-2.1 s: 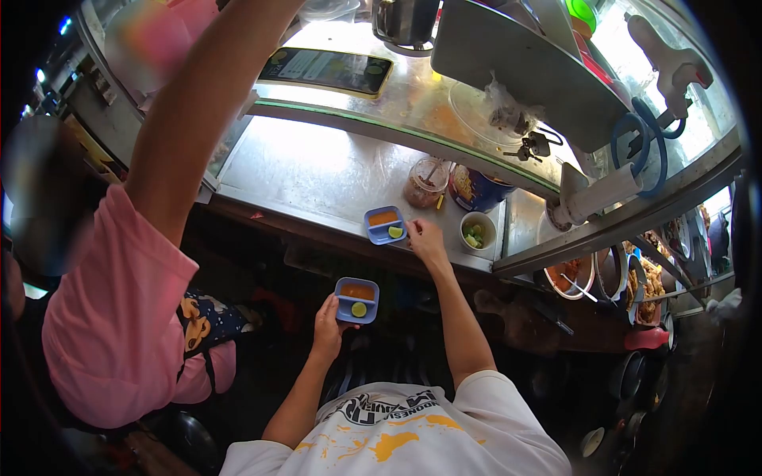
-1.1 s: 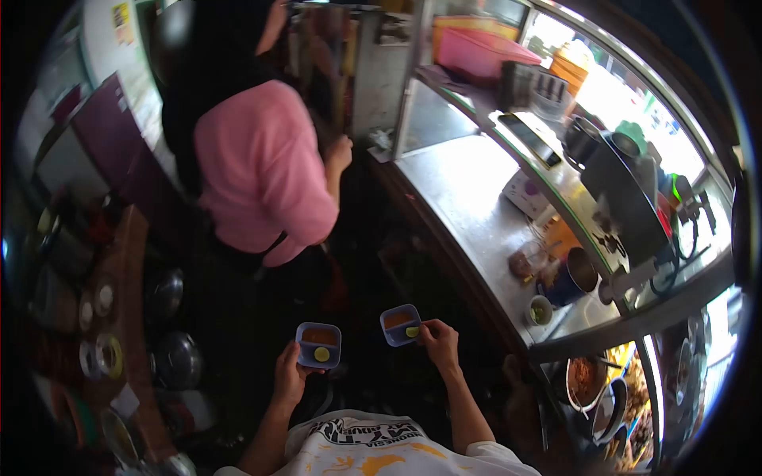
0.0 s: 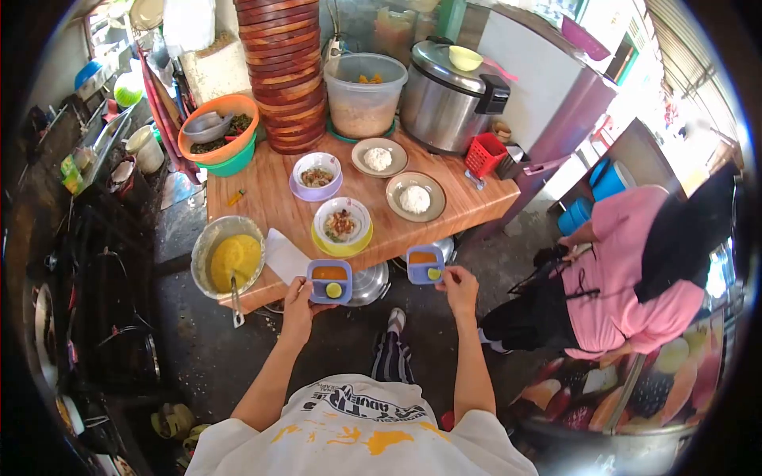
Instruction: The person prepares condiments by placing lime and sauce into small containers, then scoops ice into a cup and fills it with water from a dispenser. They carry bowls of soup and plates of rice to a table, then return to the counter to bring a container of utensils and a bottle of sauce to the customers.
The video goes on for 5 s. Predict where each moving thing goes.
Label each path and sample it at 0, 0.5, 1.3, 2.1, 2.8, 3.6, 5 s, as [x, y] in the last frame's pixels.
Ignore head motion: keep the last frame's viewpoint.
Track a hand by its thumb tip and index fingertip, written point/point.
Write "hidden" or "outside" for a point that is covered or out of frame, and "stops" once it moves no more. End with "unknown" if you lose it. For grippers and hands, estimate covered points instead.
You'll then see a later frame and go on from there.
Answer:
blue divided sauce dish with lime: [330, 282] [368, 166] [389, 142] stops
blue divided sauce dish with lime: [425, 265] [429, 171] [425, 169] [426, 170] [426, 170] [427, 166] [440, 163]
small blue and metal utensil: [475, 180] [475, 180] [475, 180] [475, 180] [475, 180] [475, 180] [477, 204]
left hand: [308, 281]/[317, 282] [354, 171]/[356, 171] [378, 141]/[378, 143] [378, 140]/[379, 140] [417, 158]/[416, 161] [408, 202]/[407, 195] [439, 209]/[441, 204]
right hand: [446, 271]/[444, 271] [441, 178]/[441, 179] [441, 180]/[438, 182] [457, 185]/[454, 186] [465, 205]/[458, 213] [437, 167]/[438, 166] [476, 208]/[480, 212]

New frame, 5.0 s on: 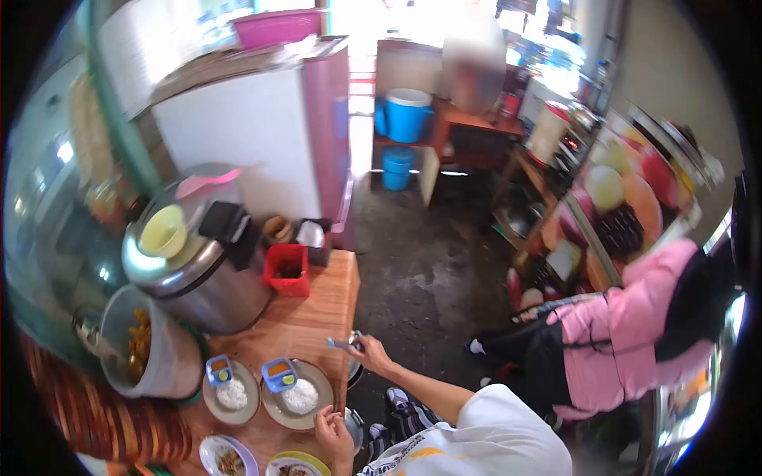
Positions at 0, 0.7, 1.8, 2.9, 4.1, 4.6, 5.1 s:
small blue and metal utensil: [344, 344] [560, 472] hidden hidden hidden hidden hidden
left hand: [337, 418]/[331, 409] [459, 409]/[461, 401] [503, 427]/[507, 420] [682, 305]/[689, 302] [448, 195]/[433, 206] [437, 176]/[434, 181] [441, 155]/[442, 159]
right hand: [348, 349]/[353, 343] [558, 475]/outside unknown

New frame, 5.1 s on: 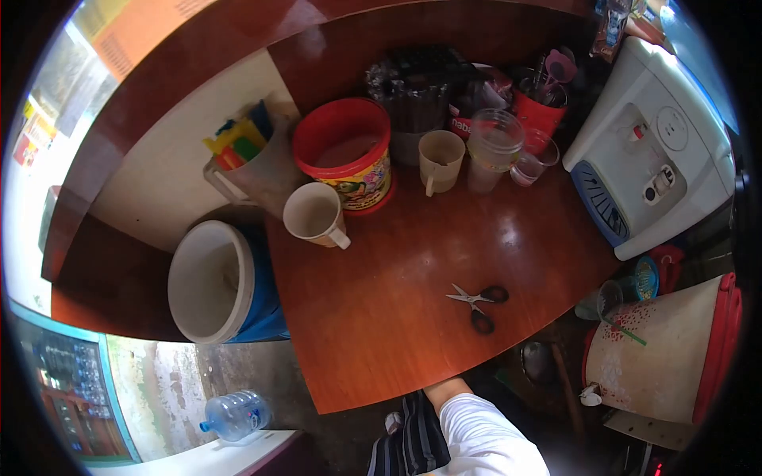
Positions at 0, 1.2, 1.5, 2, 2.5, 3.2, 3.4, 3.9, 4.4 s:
clear glass mug: hidden [435, 427] [390, 384] [385, 333] stops
left hand: outside/[343, 475] outside/[396, 474] [360, 425]/[370, 403] [368, 375]/[359, 357] unknown
right hand: [392, 338]/[400, 325] [471, 457]/[439, 438] [445, 469]/[443, 468] outside unknown

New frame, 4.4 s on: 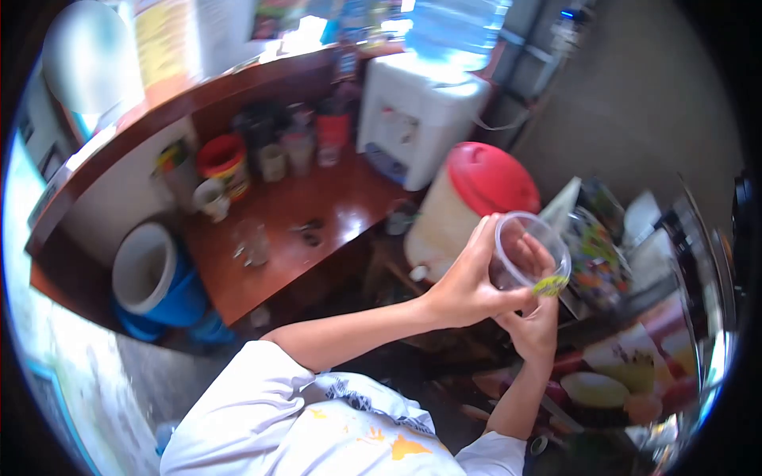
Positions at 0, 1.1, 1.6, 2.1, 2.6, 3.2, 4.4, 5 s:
clear plastic cup: [527, 256] [247, 226] [248, 221] [234, 217] [354, 158] [402, 139] [245, 196] [223, 196]
left hand: [525, 294]/[518, 229] [202, 324]/[187, 312] [199, 313]/[188, 301] [201, 305]/[191, 293] [223, 263]/[216, 253] [230, 250]/[222, 244] [238, 245]/[239, 255] [230, 244]/[232, 253]
right hand: [487, 307]/[526, 240] [256, 241]/[253, 208] [255, 239]/[249, 201] [232, 240]/[242, 197] [346, 153]/[366, 148] [390, 133]/[408, 129] [255, 206]/[236, 180] [234, 206]/[215, 174]

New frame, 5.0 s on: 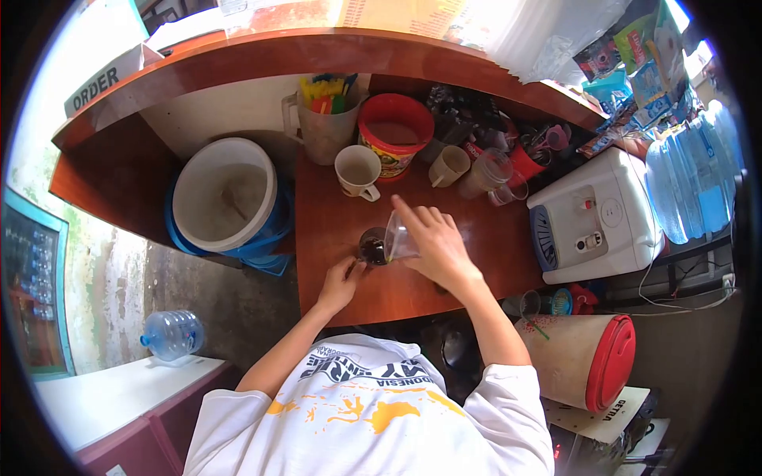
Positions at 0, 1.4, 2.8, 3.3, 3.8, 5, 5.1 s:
ice scoop: [232, 200] hidden [238, 228] hidden hidden [222, 203] [223, 195]
left hand: [362, 264]/[358, 272] [186, 202]/[179, 198] [171, 195]/[170, 192] stops
right hand: [408, 257]/[406, 197] [232, 201]/[234, 196] [246, 223]/[252, 222] [251, 188]/[252, 185] [248, 191]/[251, 186] [231, 203]/[237, 204] [232, 197]/[237, 196]

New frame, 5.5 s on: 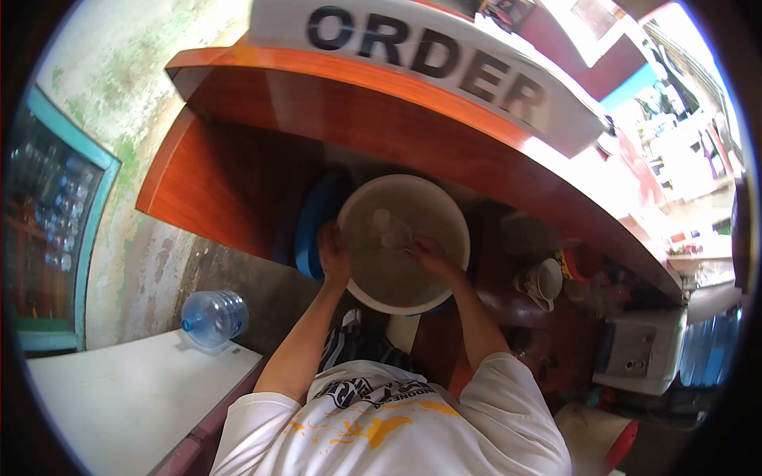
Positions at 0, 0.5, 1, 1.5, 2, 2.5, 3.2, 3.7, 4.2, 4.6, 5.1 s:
ice scoop: [393, 232] [504, 326] [557, 358] [562, 357] [596, 354] [386, 243] [372, 237] [385, 248] [527, 345] [558, 365] [559, 364]
left hand: [336, 229]/[336, 223] [492, 274]/[501, 263] [574, 313]/[576, 330] [573, 318]/[570, 336] [541, 295]/[550, 310] [332, 230]/[330, 224] [340, 229]/[337, 221] [351, 229]/[351, 212] [505, 286]/[518, 275] [557, 336]/[561, 336] [509, 297]/[517, 293]
right hand: [406, 245]/[402, 246] [520, 345]/[516, 343] [566, 373]/[563, 376] [565, 373]/[566, 373] [599, 372]/[599, 378] [407, 245]/[409, 239] [386, 242]/[384, 238] [400, 259]/[396, 258] [538, 365]/[533, 367] [566, 381]/[566, 384] [571, 376]/[571, 382]

